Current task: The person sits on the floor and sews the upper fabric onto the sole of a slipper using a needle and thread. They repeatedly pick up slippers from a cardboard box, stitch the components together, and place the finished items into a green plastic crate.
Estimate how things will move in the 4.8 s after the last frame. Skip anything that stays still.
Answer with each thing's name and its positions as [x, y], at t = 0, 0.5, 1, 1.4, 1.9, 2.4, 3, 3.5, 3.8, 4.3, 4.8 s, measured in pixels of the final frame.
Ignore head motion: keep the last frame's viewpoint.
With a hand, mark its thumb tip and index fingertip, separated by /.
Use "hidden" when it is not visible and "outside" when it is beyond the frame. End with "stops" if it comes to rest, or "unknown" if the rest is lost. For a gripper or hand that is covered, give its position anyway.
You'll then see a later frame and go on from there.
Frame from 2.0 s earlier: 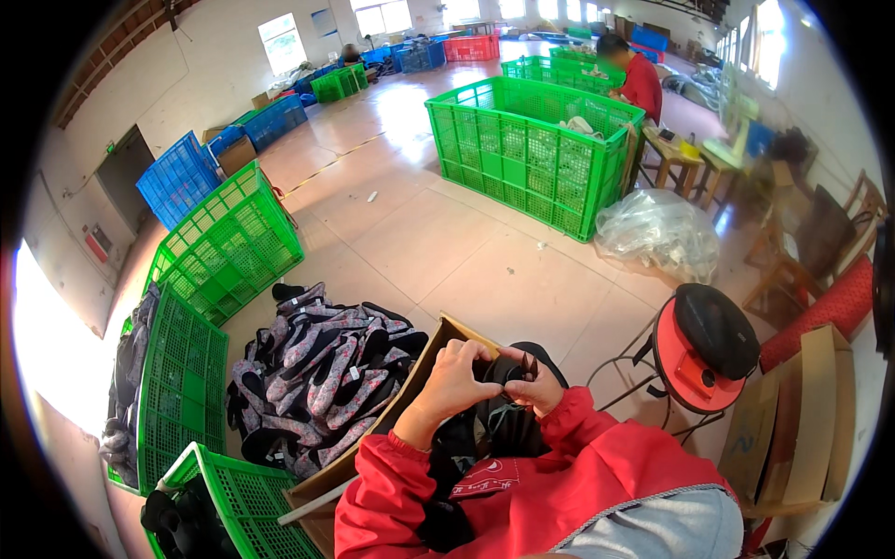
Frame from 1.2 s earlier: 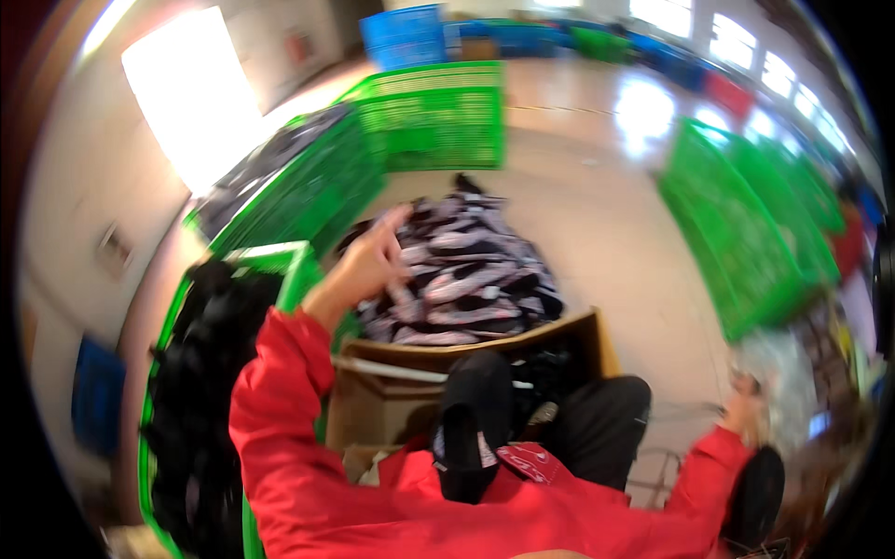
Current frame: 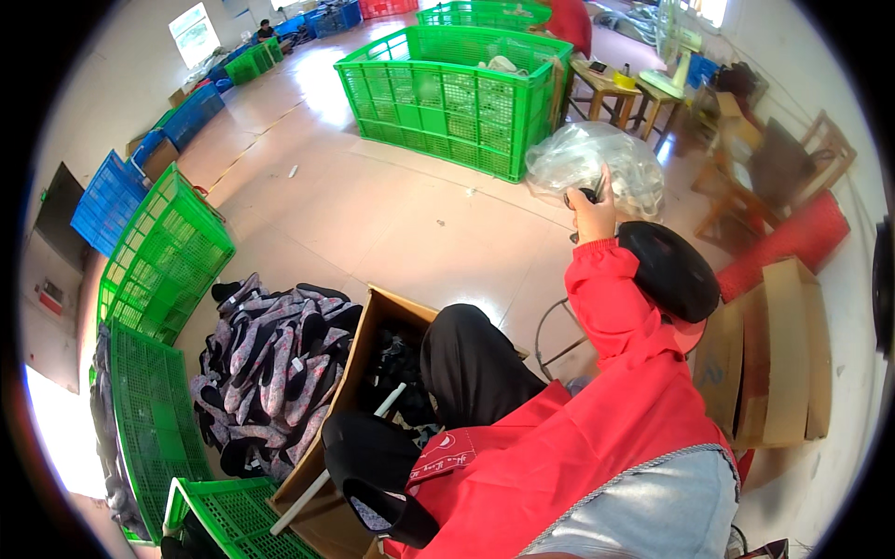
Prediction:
black slipper upper with floral lining: [380, 509] [380, 509] [372, 502] [360, 507] [360, 503] [374, 485] [357, 477] [370, 479] hidden outside outside
small black thread snips: [589, 193] [434, 355] [393, 465] [381, 470] [361, 456] [381, 427] [393, 421] [384, 426] [379, 429] [377, 402] [374, 399]
left hand: [178, 555]/[159, 542] [323, 533]/[311, 519] [357, 499]/[359, 492] [312, 496]/[321, 473] [300, 501]/[298, 488] [321, 494]/[329, 489] [308, 520]/[281, 512] [337, 550]/[322, 547] unknown
right hand: [570, 187]/[599, 161] [427, 366]/[418, 358] [400, 485]/[382, 464] [398, 483]/[370, 479] [367, 464]/[350, 457] [367, 445]/[362, 443] [388, 416]/[384, 428] [370, 409]/[366, 415] [362, 420]/[358, 419] [367, 407]/[366, 406] [366, 405]/[368, 402]

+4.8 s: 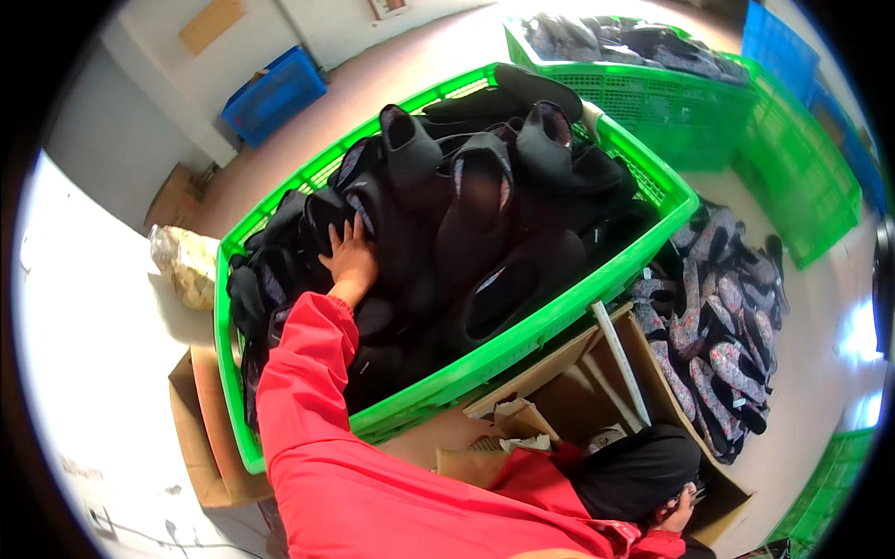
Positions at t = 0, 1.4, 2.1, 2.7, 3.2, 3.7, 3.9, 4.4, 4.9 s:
floral and black slipper upper: hidden hidden hidden hidden hidden [720, 399] [680, 483] [618, 520] [624, 513]
small black thread snips: [689, 496] [680, 494] [682, 491] [676, 468] [673, 475] [665, 497] [677, 513] [655, 521] [653, 517]
left hand: [369, 245]/[359, 215] [551, 117]/[554, 90] [527, 125]/[536, 115] [705, 329]/[728, 319] [696, 367]/[711, 344] [697, 405]/[697, 389] [654, 493]/[658, 486] [634, 532]/[646, 526] [685, 511]/[680, 509]
right hand: [689, 487]/[689, 484] [679, 485]/[679, 485] [675, 485]/[674, 486] [675, 462]/[671, 455] [664, 478]/[674, 463] [665, 499]/[672, 482] [676, 514]/[678, 496] [645, 518]/[651, 503] [641, 516]/[650, 499]

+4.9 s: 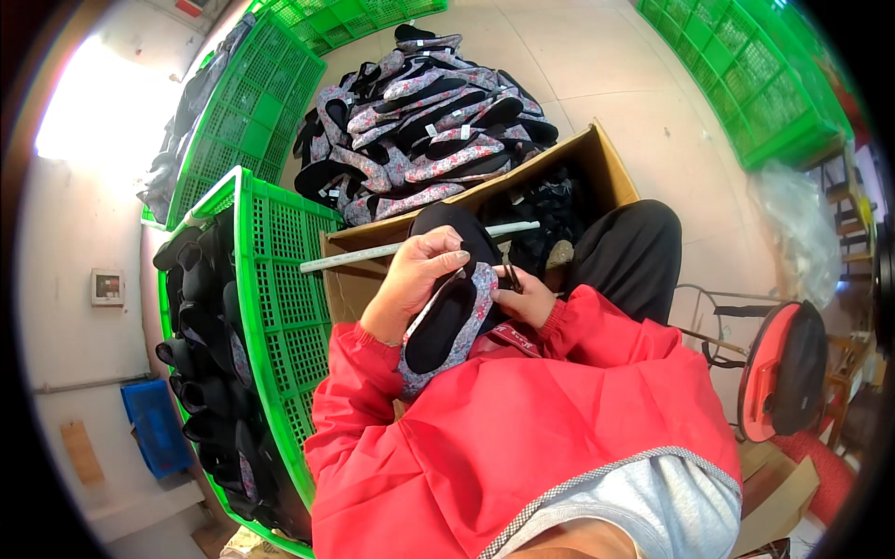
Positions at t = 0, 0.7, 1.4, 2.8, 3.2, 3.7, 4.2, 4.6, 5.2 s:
floral and black slipper upper: [447, 321] [462, 315] [454, 321] [462, 320] [464, 319] [468, 317] [465, 316] [475, 314] [475, 316]
small black thread snips: [510, 275] [504, 256] [535, 236] [505, 270] [505, 270] [507, 267] [516, 276] [508, 287] [504, 286]
left hand: [466, 255]/[459, 260] [475, 239]/[480, 242] [485, 274]/[479, 274] [503, 254]/[498, 261] [505, 254]/[500, 261] [506, 247]/[503, 255] [467, 251]/[469, 242] [478, 286]/[477, 272] [480, 286]/[478, 273]
right hand: [491, 293]/[486, 274] [482, 268]/[482, 269] [522, 241]/[506, 244] [504, 268]/[508, 278] [507, 269]/[509, 280] [511, 266]/[512, 277] [519, 278]/[515, 286] [510, 291]/[508, 290] [506, 293]/[509, 286]

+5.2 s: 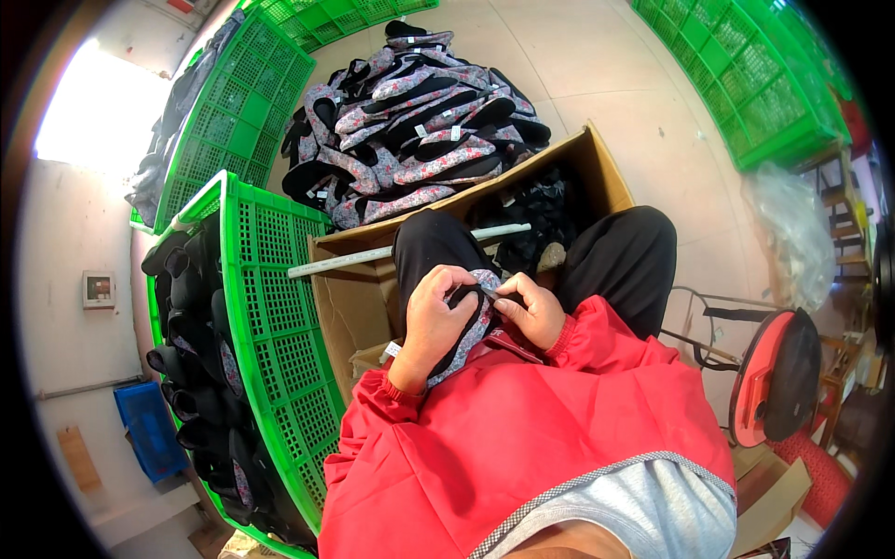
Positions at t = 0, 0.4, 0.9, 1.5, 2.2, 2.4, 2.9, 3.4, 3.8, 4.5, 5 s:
floral and black slipper upper: [466, 327] [468, 327] [469, 327] [469, 322] [453, 327] [455, 326] [459, 326] [463, 323] [465, 323] [448, 339] [492, 265]
small black thread snips: [495, 295] [505, 292] [498, 291] [508, 286] [476, 302] [474, 301] [475, 298] [480, 296] [482, 302] [520, 293] [532, 191]
left hand: [471, 296]/[469, 283] [472, 297]/[469, 286] [473, 296]/[472, 284] [476, 300]/[472, 285] [445, 316]/[440, 309] [445, 308]/[440, 301] [452, 308]/[448, 306] [463, 311]/[459, 309] [460, 308]/[456, 308] [457, 303]/[462, 280] [475, 257]/[464, 235]
right hand: [498, 302]/[500, 295] [502, 298]/[503, 295] [501, 299]/[505, 292] [506, 292]/[507, 290] [486, 300]/[488, 307] [482, 298]/[485, 306] [482, 295]/[488, 304] [482, 295]/[489, 304] [487, 302]/[492, 309] [499, 310]/[504, 299] [503, 213]/[505, 176]

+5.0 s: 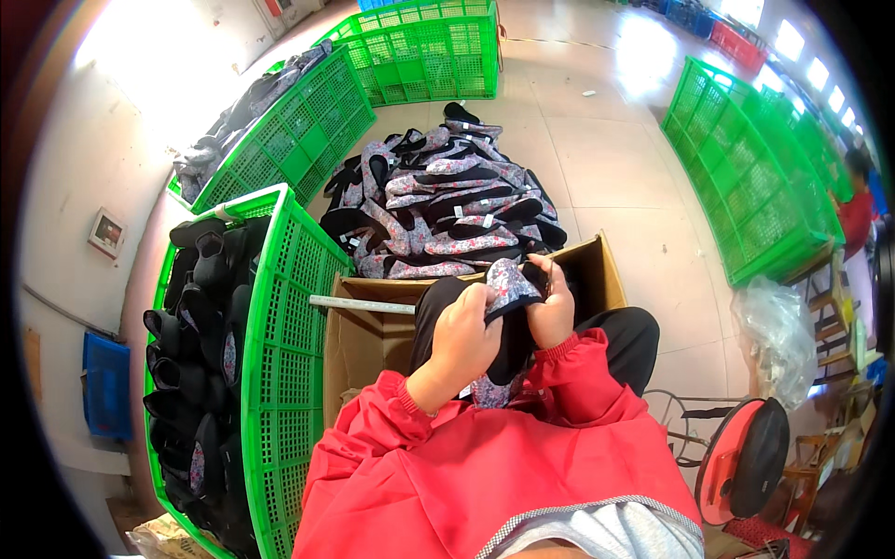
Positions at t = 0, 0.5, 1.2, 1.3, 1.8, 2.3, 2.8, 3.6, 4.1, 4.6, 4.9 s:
floral and black slipper upper: [503, 328] [489, 351] [491, 400] [491, 401] [487, 377] [461, 342] [457, 346] [479, 332] [462, 382] stops
small black thread snips: [547, 277] [524, 295] [507, 348] [512, 346] [495, 322] [508, 330] [501, 339] [531, 334] [558, 304] [476, 352] [472, 349]
left hand: [493, 318]/[489, 297] [482, 314]/[487, 280] [478, 383]/[484, 381] [478, 384]/[487, 382] [470, 362]/[496, 347] [457, 328]/[452, 291] [440, 319]/[431, 305] [463, 376]/[440, 359] [417, 366]/[426, 351] [438, 364]/[436, 351] [438, 344]/[434, 343]
right hand: [520, 291]/[528, 261] [510, 310]/[508, 286] [514, 377]/[488, 371] [515, 380]/[489, 370] [481, 350]/[470, 341] [490, 336]/[483, 330] [483, 357]/[488, 352] [505, 336]/[513, 338] [545, 306]/[539, 301] [483, 340]/[473, 335] [475, 344]/[472, 346]

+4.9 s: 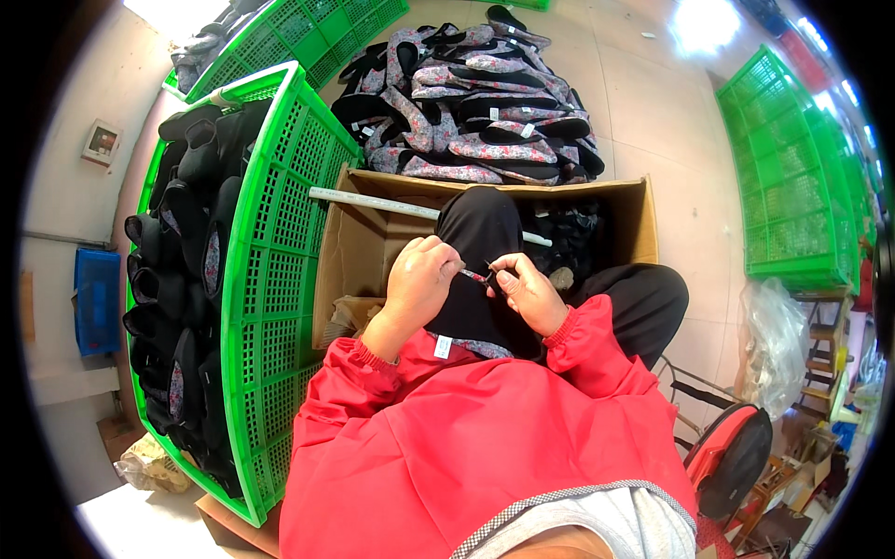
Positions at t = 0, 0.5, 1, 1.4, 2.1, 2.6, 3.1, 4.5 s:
floral and black slipper upper: [475, 316] [473, 312] [476, 319] [471, 320] [467, 321] [466, 320] [473, 328] [594, 383]
small black thread snips: [495, 275] [489, 275] [479, 279] [480, 287] [472, 285] [471, 286] [494, 291] [593, 203]
right hand: [501, 272]/[495, 271] [492, 283]/[492, 276] [489, 291]/[488, 282] [488, 293]/[491, 290] [479, 294]/[487, 287] [479, 292]/[485, 287] [480, 302]/[488, 282] [585, 210]/[587, 203]

